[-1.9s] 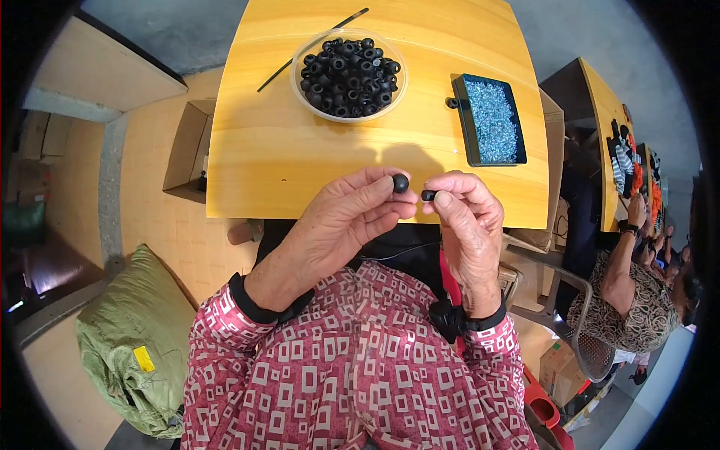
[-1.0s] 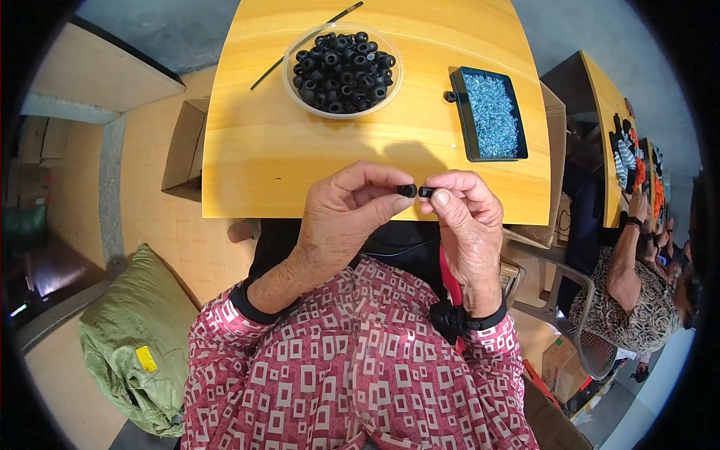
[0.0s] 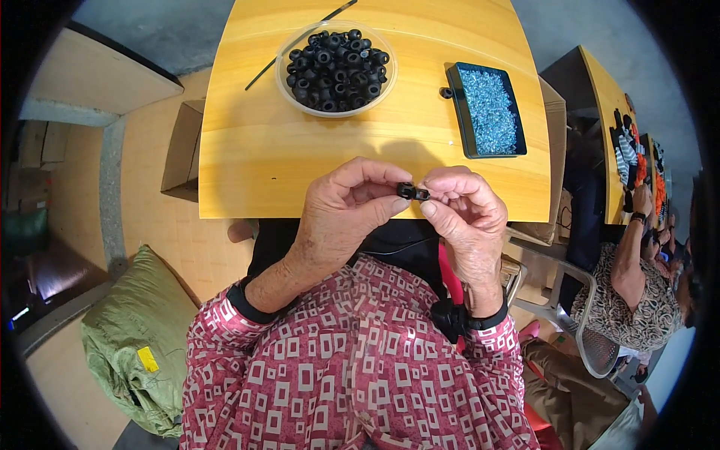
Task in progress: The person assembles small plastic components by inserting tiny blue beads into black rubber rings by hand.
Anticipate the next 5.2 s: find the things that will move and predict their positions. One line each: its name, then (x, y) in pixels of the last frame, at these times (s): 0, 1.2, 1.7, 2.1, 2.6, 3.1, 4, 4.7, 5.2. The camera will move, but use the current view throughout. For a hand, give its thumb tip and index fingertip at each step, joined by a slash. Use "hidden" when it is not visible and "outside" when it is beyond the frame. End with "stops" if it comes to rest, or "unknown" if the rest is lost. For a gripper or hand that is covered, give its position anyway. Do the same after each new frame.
black rubber ring: (405, 190) (390, 178) (393, 179) (399, 177) (421, 177) (445, 189) (441, 201) (435, 198) (398, 192)
small black plastic plug: (421, 193) hidden (411, 148) stops
tiny translucent blue bead: hidden hidden hidden hidden (496, 125) (472, 182) (454, 204) hidden hidden
left hand: (401, 205)/(402, 178) (387, 187)/(388, 170) (388, 183)/(392, 169) (393, 182)/(396, 168) (416, 182)/(417, 168) (437, 195)/(444, 175) (433, 211)/(437, 188) (428, 205)/(429, 188) (391, 196)/(395, 181)
right hand: (426, 206)/(433, 184) (421, 176)/(419, 158) (488, 136)/(489, 127) (489, 129)/(493, 126) (496, 133)/(497, 128) (475, 196)/(486, 187) (464, 214)/(466, 198) (446, 218)/(451, 199) (436, 174)/(437, 157)

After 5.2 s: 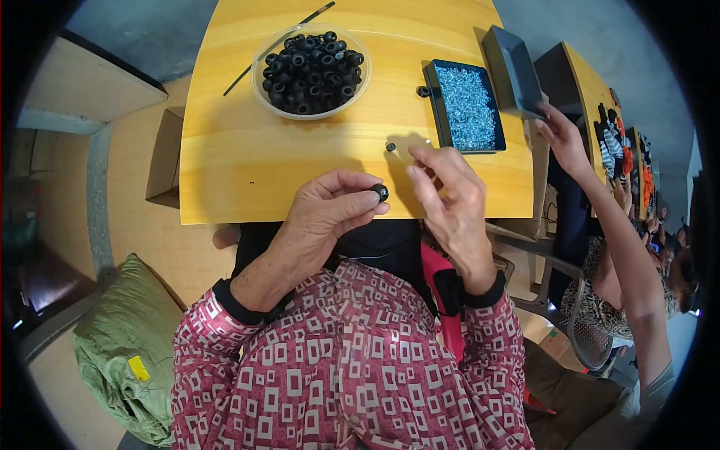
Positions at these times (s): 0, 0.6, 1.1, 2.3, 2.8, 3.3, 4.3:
black rubber ring: (379, 192) (387, 189) (396, 190) (410, 197) (412, 202) stops
small black plastic plug: (390, 146) (410, 168) (420, 184) (429, 197) (427, 197) (435, 201) (426, 200)
left hand: (373, 196)/(377, 182) (376, 192)/(379, 177) (383, 194)/(386, 178) (400, 203)/(403, 184) (401, 208)/(411, 187) stops
right hand: (418, 173)/(418, 156) (414, 179)/(415, 160) (425, 194)/(422, 174) (433, 210)/(437, 188) (429, 212)/(434, 191) (437, 210)/(441, 195) (429, 213)/(428, 191)

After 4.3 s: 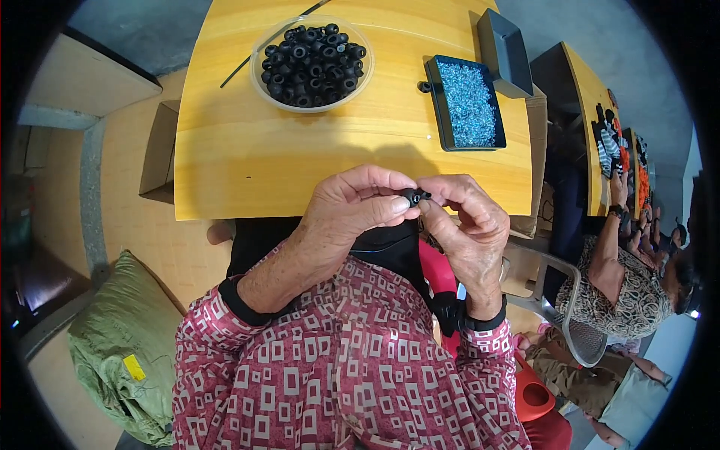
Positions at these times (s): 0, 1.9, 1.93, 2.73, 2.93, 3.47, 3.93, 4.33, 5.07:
black rubber ring: (411, 197) (410, 203) (410, 203) (409, 205) (407, 204) (407, 211) (407, 215) stops
small black plastic plug: (424, 195) (422, 204) (421, 204) (422, 204) (420, 204) (420, 212) (417, 219) stops
left hand: (400, 202)/(409, 185) (403, 215)/(410, 191) (403, 215)/(409, 191) (403, 216)/(410, 192) (401, 215)/(407, 193) (400, 220)/(408, 198) (399, 224)/(408, 204) stops
right hand: (428, 208)/(426, 185) (426, 217)/(430, 199) (426, 218)/(430, 199) (427, 216)/(431, 204) (421, 216)/(429, 202) (423, 225)/(431, 208) (418, 231)/(428, 219) (418, 232)/(427, 212) (427, 231)/(433, 216)

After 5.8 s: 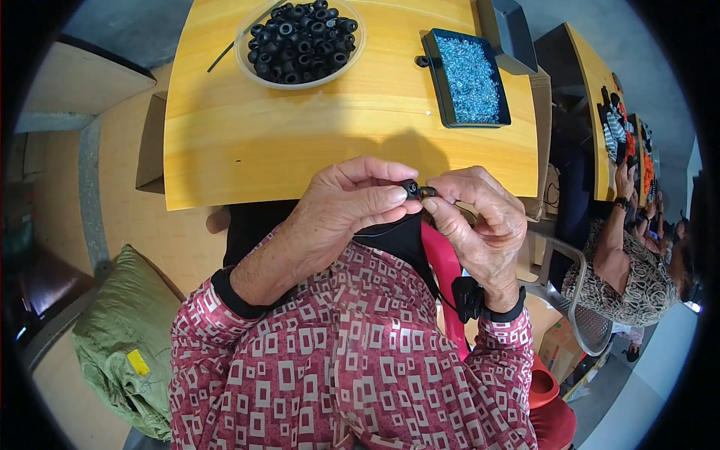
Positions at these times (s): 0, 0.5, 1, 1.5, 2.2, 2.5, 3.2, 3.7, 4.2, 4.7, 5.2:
black rubber ring: (409, 189) (412, 195) (409, 193) (406, 201) (401, 211) (398, 212) (396, 234) (385, 258) (387, 239) (390, 243) (377, 260)
small black plastic plug: (428, 192) (431, 192) (421, 195) (417, 204) (412, 213) (410, 221) (407, 240) (391, 262) (396, 244) (395, 248) (382, 264)
left hand: (397, 190)/(407, 171) (400, 203)/(408, 180) (401, 204)/(407, 182) (397, 210)/(406, 188) (395, 217)/(402, 201) (392, 216)/(398, 202) (389, 242)/(399, 203) (377, 259)/(387, 196) (376, 249)/(384, 227) (379, 248)/(389, 235) (371, 259)/(380, 195)
right hand: (433, 202)/(437, 190) (433, 203)/(439, 189) (429, 208)/(433, 192) (422, 215)/(428, 199) (416, 229)/(422, 213) (419, 224)/(421, 213) (408, 254)/(411, 239) (395, 277)/(381, 249) (394, 260)/(401, 243) (396, 260)/(405, 248) (384, 275)/(365, 242)

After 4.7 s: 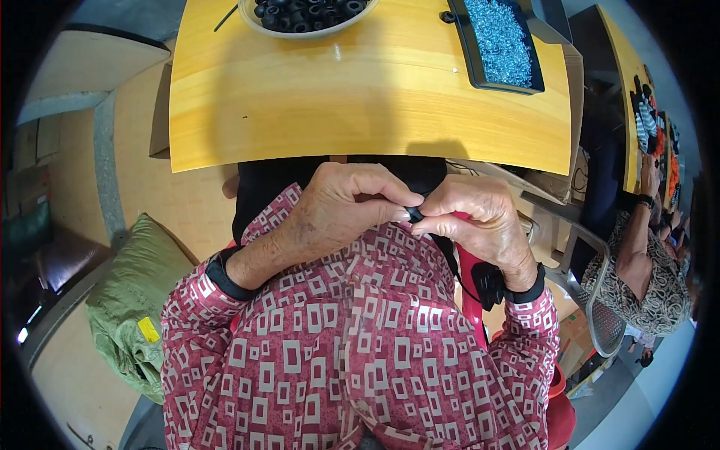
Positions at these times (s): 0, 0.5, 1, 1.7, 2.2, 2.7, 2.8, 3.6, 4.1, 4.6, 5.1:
black rubber ring: (412, 211) (397, 230) (399, 203) (425, 171) (431, 172) (430, 169) (432, 168) (436, 169) (435, 167) (436, 173) (447, 188)
small black plastic plug: (417, 217) (402, 234) (411, 210) (446, 181) (445, 181) (461, 173) (462, 174) (462, 174) (451, 175) (450, 178) (454, 190)
left hand: (399, 216)/(411, 202) (390, 228)/(403, 158) (394, 212)/(404, 190) (416, 176)/(425, 157) (423, 179)/(433, 158) (420, 172)/(433, 155) (421, 172)/(433, 155) (425, 174)/(436, 153) (427, 182)/(435, 154) (427, 185)/(438, 162) (430, 192)/(441, 179)
right hand: (418, 230)/(429, 218) (403, 246)/(384, 209) (414, 227)/(416, 207) (445, 196)/(446, 172) (441, 197)/(452, 177) (457, 189)/(463, 163) (459, 190)/(465, 163) (458, 190)/(464, 167) (451, 192)/(461, 173) (451, 196)/(463, 172) (449, 210)/(456, 180)

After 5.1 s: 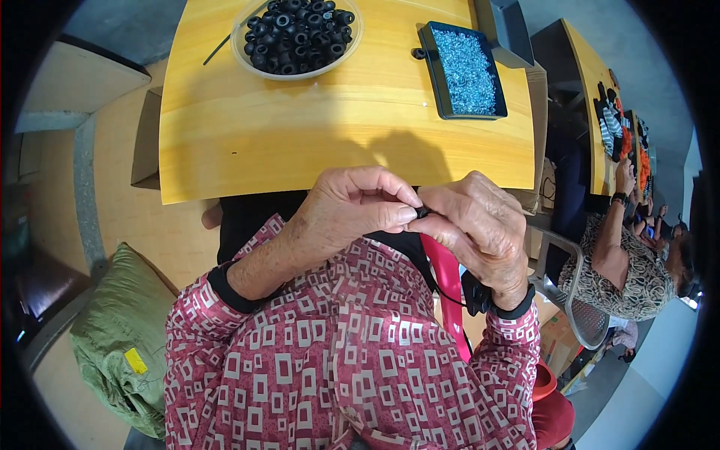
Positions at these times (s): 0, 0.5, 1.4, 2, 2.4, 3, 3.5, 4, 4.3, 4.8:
black rubber ring: (419, 210) (415, 209) (406, 207) (401, 212) (406, 210) (400, 221) (397, 230) (397, 222) stops
small black plastic plug: (425, 211) (427, 209) (415, 209) (411, 217) (419, 216) (408, 224) (404, 234) (407, 223) stops
left hand: (404, 215)/(413, 202) (405, 217)/(416, 199) (398, 213)/(408, 197) (395, 221)/(403, 202) (398, 216)/(401, 197) (391, 221)/(396, 210) (389, 233)/(395, 224) (390, 222)/(395, 211) (392, 229)/(395, 212) (391, 221)/(396, 205)
right hand: (422, 230)/(426, 203) (434, 224)/(435, 204) (426, 221)/(427, 203) (411, 232)/(417, 218) (416, 231)/(428, 214) (412, 237)/(416, 223) (410, 246)/(413, 232) (414, 232)/(414, 217) (415, 239)/(417, 223) (416, 234)/(420, 219)

